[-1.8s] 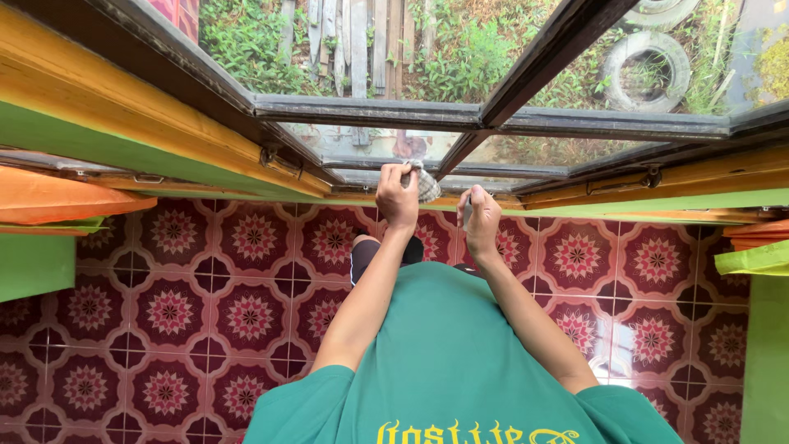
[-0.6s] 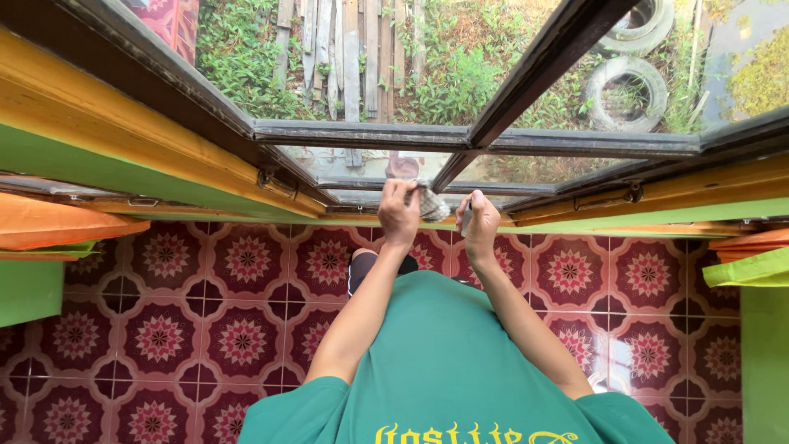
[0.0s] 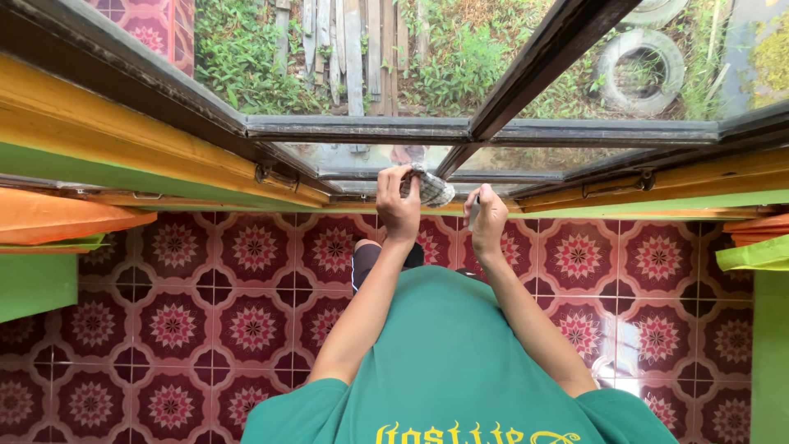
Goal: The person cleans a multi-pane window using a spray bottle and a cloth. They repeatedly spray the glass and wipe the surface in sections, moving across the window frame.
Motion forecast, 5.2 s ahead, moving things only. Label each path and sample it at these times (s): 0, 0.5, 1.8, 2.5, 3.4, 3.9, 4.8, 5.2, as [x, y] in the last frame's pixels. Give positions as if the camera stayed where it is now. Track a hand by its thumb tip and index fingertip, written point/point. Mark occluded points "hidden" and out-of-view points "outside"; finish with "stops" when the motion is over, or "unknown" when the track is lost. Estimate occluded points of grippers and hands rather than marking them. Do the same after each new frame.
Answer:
grey-white checked cloth: [432, 187] [406, 187] [406, 192] [401, 194] [384, 189] [378, 185] [362, 193] [351, 190]
small clear spray bottle with black nozzle: [473, 211] [462, 216] [454, 216] [442, 216] [425, 219] [403, 211] [392, 220] [390, 217]
left hand: [415, 179]/[408, 168] [386, 175]/[378, 170] [389, 180]/[381, 175] [385, 181]/[381, 180] [371, 181]/[363, 175] [362, 180]/[355, 177] [345, 182]/[336, 184] [331, 177]/[324, 177]
right hand: [487, 186]/[470, 205] [473, 192]/[457, 210] [469, 186]/[452, 206] [447, 188]/[436, 211] [424, 196]/[419, 209] [384, 205]/[392, 210] [378, 205]/[383, 215] [376, 204]/[381, 214]

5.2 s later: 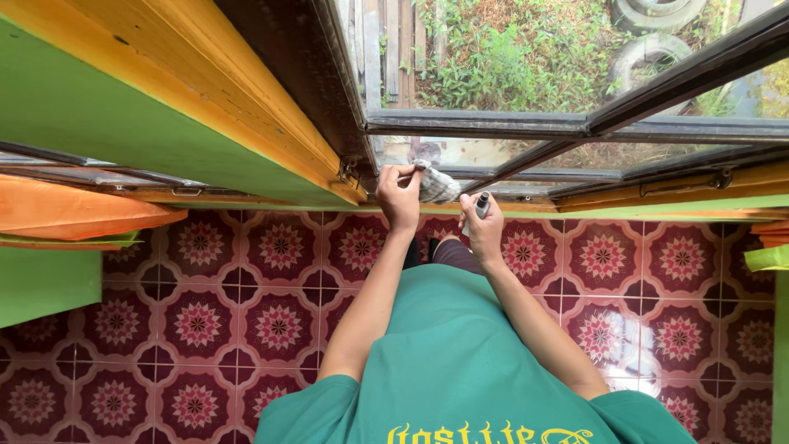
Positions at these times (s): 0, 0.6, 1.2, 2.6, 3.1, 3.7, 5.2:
grey-white checked cloth: [438, 184] [444, 190] [462, 179] [440, 180] [425, 190] [432, 177] [428, 179]
small clear spray bottle with black nozzle: [478, 211] [477, 220] [472, 219] [467, 217] [471, 218] stops
left hand: [418, 170]/[412, 170] [426, 174]/[418, 175] [443, 165]/[433, 168] [419, 167]/[411, 161] [409, 177]/[406, 174] [418, 166]/[410, 166] [406, 168]/[400, 166]
right hand: [464, 197]/[468, 207] [463, 208]/[466, 213] [457, 205]/[460, 214] [450, 205]/[454, 215] [455, 208]/[458, 215] [455, 209]/[459, 217] [452, 214]/[455, 221]

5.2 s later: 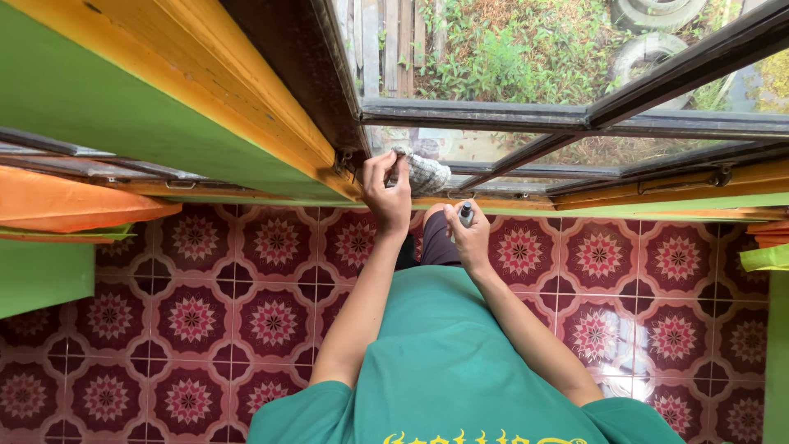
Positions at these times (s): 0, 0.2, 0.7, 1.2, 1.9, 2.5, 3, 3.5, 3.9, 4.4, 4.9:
grey-white checked cloth: [424, 173] [419, 180] [419, 172] [413, 169] [409, 168] [410, 169] [410, 174] [416, 173] [408, 180] [413, 177] [407, 174]
left hand: [403, 161]/[397, 159] [396, 165]/[389, 163] [398, 161]/[391, 160] [389, 159]/[383, 157] [384, 157]/[378, 156] [384, 159]/[378, 156] [387, 164]/[380, 160] [392, 161]/[385, 160] [385, 168]/[379, 167] [391, 167]/[385, 164] [382, 165]/[376, 162]

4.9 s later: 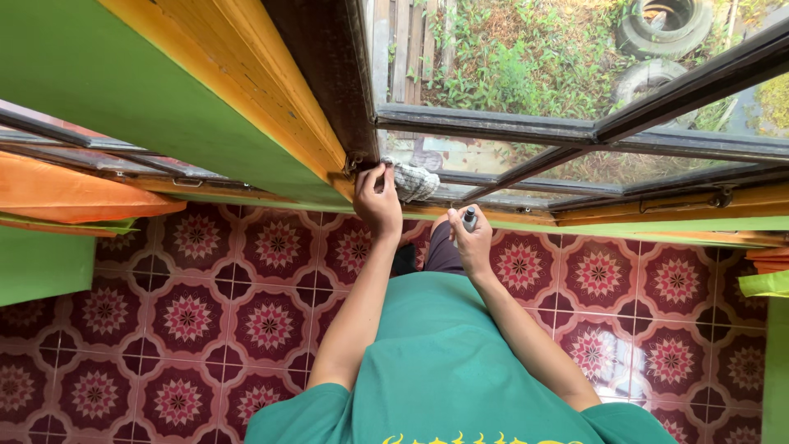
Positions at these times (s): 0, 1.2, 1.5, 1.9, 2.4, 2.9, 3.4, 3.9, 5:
grey-white checked cloth: [414, 180] [421, 191] [433, 190] [448, 190] [423, 188] [417, 190] [438, 191] [456, 193] [428, 185]
small clear spray bottle with black nozzle: [469, 222] [479, 225] [481, 226] [485, 228] [477, 229] [478, 227] [481, 227] [493, 227] [482, 227]
left hand: [390, 170]/[384, 166] [395, 176]/[391, 177] [408, 176]/[403, 179] [423, 178]/[421, 180] [393, 174]/[390, 174] [386, 175]/[383, 175] [413, 175]/[406, 176] [435, 178]/[427, 178] [413, 174]/[408, 165]
right hand: [452, 211]/[455, 220] [462, 213]/[465, 223] [466, 215]/[469, 225] [471, 215]/[473, 225] [462, 217]/[465, 227] [463, 215]/[465, 224] [466, 215]/[468, 224] [478, 215]/[480, 225] [466, 216]/[468, 226]

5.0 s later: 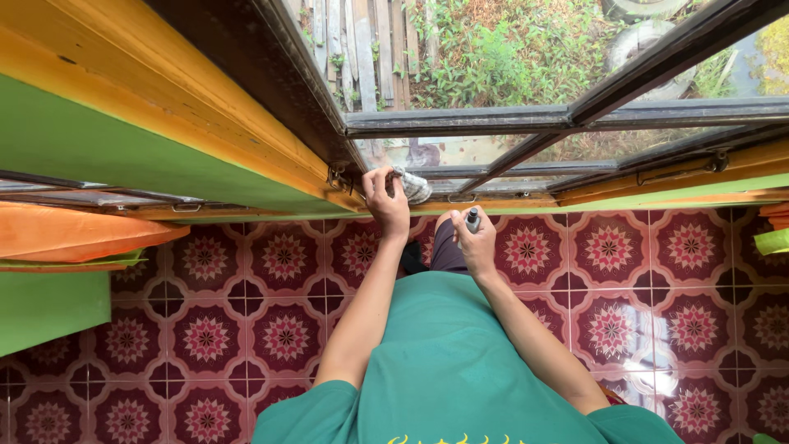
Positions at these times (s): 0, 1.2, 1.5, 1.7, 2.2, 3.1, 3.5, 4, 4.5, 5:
grey-white checked cloth: [413, 186] [404, 180] [408, 190] [411, 193] [436, 179] [476, 211] [539, 199] [615, 187] [613, 183] [681, 162]
small clear spray bottle with black nozzle: [472, 222] [467, 219] [470, 221] [476, 223] [490, 225] [531, 241] [597, 258] [691, 219] [679, 203] [733, 201]
left hand: [397, 177]/[390, 169] [388, 172]/[385, 172] [389, 179]/[385, 179] [394, 180]/[389, 181] [418, 171]/[409, 166] [455, 201]/[447, 193] [515, 189]/[511, 181] [591, 174]/[595, 161] [590, 169]/[594, 155] [658, 143]/[663, 132]
right hand: [455, 213]/[458, 222] [448, 210]/[453, 219] [453, 212]/[457, 220] [459, 214]/[463, 222] [473, 215]/[477, 227] [516, 229]/[520, 246] [616, 230]/[589, 244] [726, 189]/[673, 207] [727, 172]/[672, 191] [788, 171]/[721, 189]

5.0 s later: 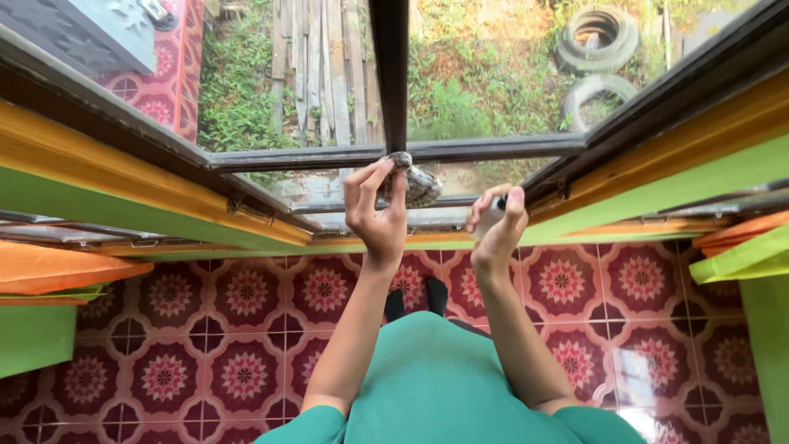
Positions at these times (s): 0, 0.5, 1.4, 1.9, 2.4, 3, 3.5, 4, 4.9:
grey-white checked cloth: [415, 184] [463, 167] [457, 174] [466, 163] [466, 150] [458, 169] [479, 171] [476, 155] [506, 160]
small clear spray bottle with black nozzle: [491, 216] [520, 210] [514, 214] [527, 210] [538, 207] [529, 211] [537, 213] stops
left hand: [402, 170]/[389, 161] [441, 147]/[435, 141] [438, 154]/[433, 143] [443, 143]/[438, 133] [430, 131]/[424, 124] [434, 153]/[428, 143] [468, 150]/[466, 142] [454, 125]/[445, 119] [490, 138]/[490, 127]
right hand: [515, 191]/[487, 207] [547, 181]/[516, 200] [537, 185]/[510, 204] [551, 181]/[523, 201] [563, 180]/[534, 198] [551, 183]/[523, 204] [561, 186]/[533, 203] [569, 188]/[538, 204] [561, 190]/[533, 208]

